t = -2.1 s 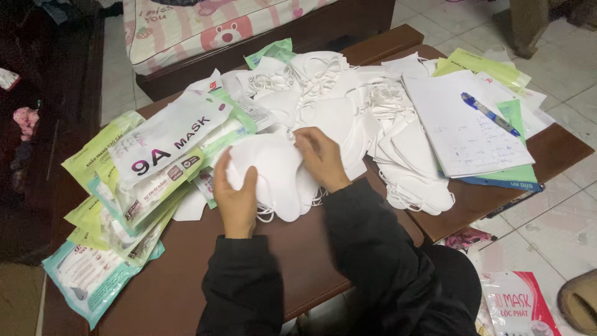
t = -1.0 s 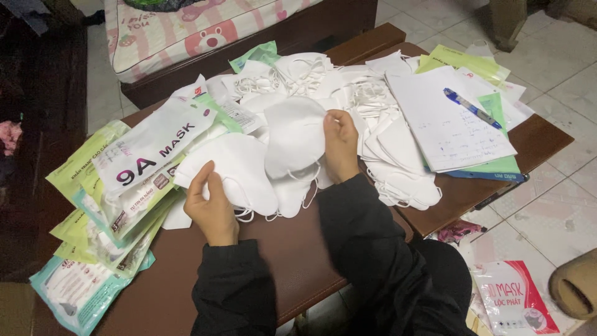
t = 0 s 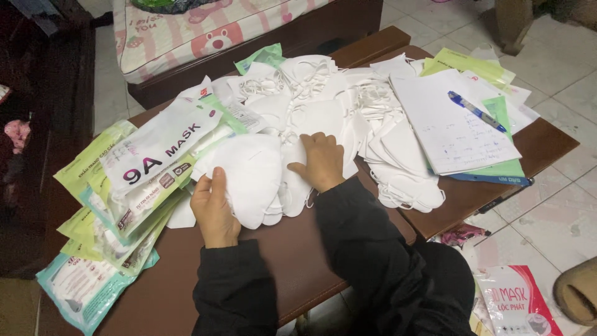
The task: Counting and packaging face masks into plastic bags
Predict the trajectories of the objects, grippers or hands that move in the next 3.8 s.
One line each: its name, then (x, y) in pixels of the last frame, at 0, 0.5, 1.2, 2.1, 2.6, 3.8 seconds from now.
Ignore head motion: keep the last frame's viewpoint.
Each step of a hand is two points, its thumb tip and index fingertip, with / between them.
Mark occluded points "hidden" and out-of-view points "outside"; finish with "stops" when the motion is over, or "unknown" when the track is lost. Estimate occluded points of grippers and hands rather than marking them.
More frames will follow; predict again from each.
white face mask: (295, 182) (297, 147) hidden hidden hidden hidden
white face mask: hidden hidden hidden (297, 175) (301, 151) hidden
left hand: (216, 173)/(221, 173) (221, 173)/(202, 160) (243, 174)/(219, 156) (236, 174)/(232, 164) stops
right hand: (292, 165)/(303, 139) (320, 128)/(322, 125) (287, 141)/(290, 134) (290, 171)/(295, 160) (316, 139)/(316, 137) (313, 149)/(315, 142)

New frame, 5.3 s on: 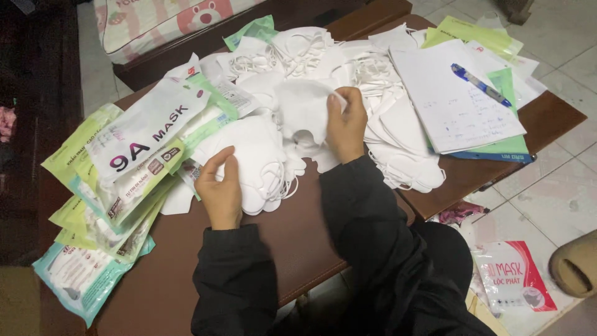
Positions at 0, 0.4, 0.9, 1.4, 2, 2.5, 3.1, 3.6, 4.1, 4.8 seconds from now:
stack of white masks: (244, 161) (258, 164) (220, 156) (221, 156) (253, 162) (270, 165) (272, 172) (275, 168) (275, 174) (275, 167)
white face mask: (304, 110) (257, 152) hidden hidden hidden hidden hidden hidden hidden hidden
white face mask: hidden hidden hidden hidden hidden hidden hidden (317, 110) (288, 113) hidden
left hand: (233, 159)/(231, 149) (244, 156)/(239, 156) (195, 153)/(199, 159) (194, 160)/(200, 168) (229, 159)/(222, 149) (252, 159)/(250, 146) (255, 149)/(257, 148) (255, 151)/(255, 148) (251, 149)/(255, 148) (256, 150)/(257, 148)
right hand: (334, 96)/(335, 92) (279, 126)/(281, 120) (256, 198)/(253, 158) (278, 148)/(270, 132) (320, 112)/(327, 97) (329, 108)/(329, 106) (272, 144)/(270, 139) (324, 119)/(325, 114) (311, 106)/(309, 99) (321, 129)/(325, 111)

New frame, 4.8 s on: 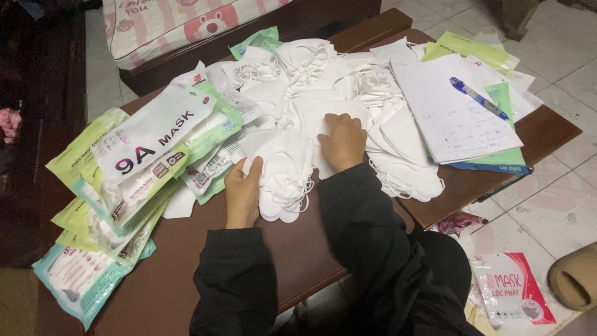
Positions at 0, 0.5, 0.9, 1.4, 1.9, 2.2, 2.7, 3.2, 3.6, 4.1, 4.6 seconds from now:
stack of white masks: (279, 173) (281, 172) (281, 171) (277, 178) (283, 169) (262, 155) (276, 169) (270, 173) (224, 156) (217, 158) (245, 158)
white face mask: (319, 117) (321, 118) (321, 112) (265, 151) (279, 139) hidden hidden hidden hidden hidden hidden
white face mask: hidden hidden hidden hidden hidden (318, 114) (312, 108) (257, 150) hidden hidden hidden
left hand: (261, 155)/(262, 154) (261, 156)/(262, 154) (266, 156)/(265, 155) (236, 144)/(271, 147) (263, 159)/(259, 161) (239, 157)/(238, 152) (254, 169)/(258, 153) (256, 155)/(253, 151) (215, 169)/(171, 157) (203, 171)/(157, 162) (233, 167)/(222, 151)
right hand: (324, 136)/(328, 119) (326, 136)/(332, 118) (332, 122)/(333, 112) (276, 157)/(271, 144) (295, 154)/(298, 127) (319, 134)/(327, 115) (328, 117)/(329, 110) (271, 163)/(267, 152) (258, 198)/(270, 142) (279, 189)/(265, 152) (320, 128)/(315, 91)

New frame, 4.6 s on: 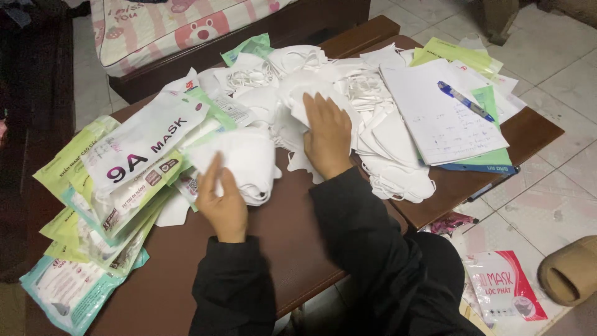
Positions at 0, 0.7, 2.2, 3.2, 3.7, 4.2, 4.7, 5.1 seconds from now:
stack of white masks: (238, 163) (265, 173) (269, 174) (276, 172) (273, 170) stops
white face mask: hidden hidden hidden hidden (313, 124) (311, 116) (271, 171) hidden
left hand: (226, 173)/(215, 157) (250, 170)/(248, 159) (256, 173)/(254, 161) (266, 164)/(263, 165) (260, 171)/(221, 145) (250, 173)/(252, 162) (250, 163)/(252, 162) (252, 164)/(252, 163)
right hand: (312, 132)/(306, 96) (319, 121)/(318, 116) (323, 127)/(321, 124) (321, 121)/(322, 110) (319, 136)/(319, 129) (327, 109)/(328, 103) (277, 150)/(276, 145) (313, 144)/(320, 128)

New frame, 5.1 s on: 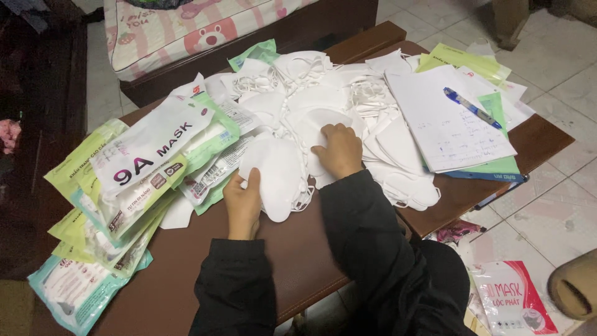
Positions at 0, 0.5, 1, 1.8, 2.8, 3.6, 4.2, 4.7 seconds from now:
white face mask: (319, 129) (303, 121) (272, 173) hidden hidden hidden hidden hidden
white face mask: hidden hidden hidden hidden (315, 123) (312, 111) (278, 144) hidden
right hand: (317, 148)/(325, 133) (327, 113)/(329, 110) (270, 168)/(269, 160) (324, 132)/(325, 127) (320, 123)/(321, 118) (324, 117)/(321, 114) (266, 182)/(264, 175) (303, 133)/(315, 112)

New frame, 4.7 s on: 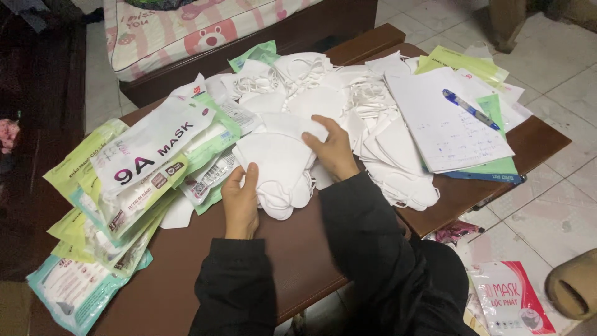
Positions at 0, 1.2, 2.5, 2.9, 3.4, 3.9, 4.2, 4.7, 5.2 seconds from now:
stack of white masks: (275, 168) (281, 168) (235, 165) (230, 171) (234, 168) (230, 167) (249, 165) (261, 173) (258, 172)
white face mask: hidden hidden (288, 183) (288, 183) (287, 182) (304, 155) (276, 162) (274, 189) (257, 165)
left hand: (252, 161)/(255, 162) (265, 165)/(261, 164) (229, 175)/(224, 160) (217, 175)/(210, 165) (220, 175)/(214, 165) (215, 167)/(218, 161) (265, 185)/(246, 158) (255, 176)/(253, 165) (253, 176)/(233, 166)
right hand: (303, 134)/(314, 113) (324, 133)/(324, 131) (286, 165)/(293, 147) (314, 140)/(316, 125) (289, 165)/(291, 151) (302, 140)/(304, 131) (280, 152)/(285, 144) (268, 159)/(278, 145) (275, 144)/(279, 147)

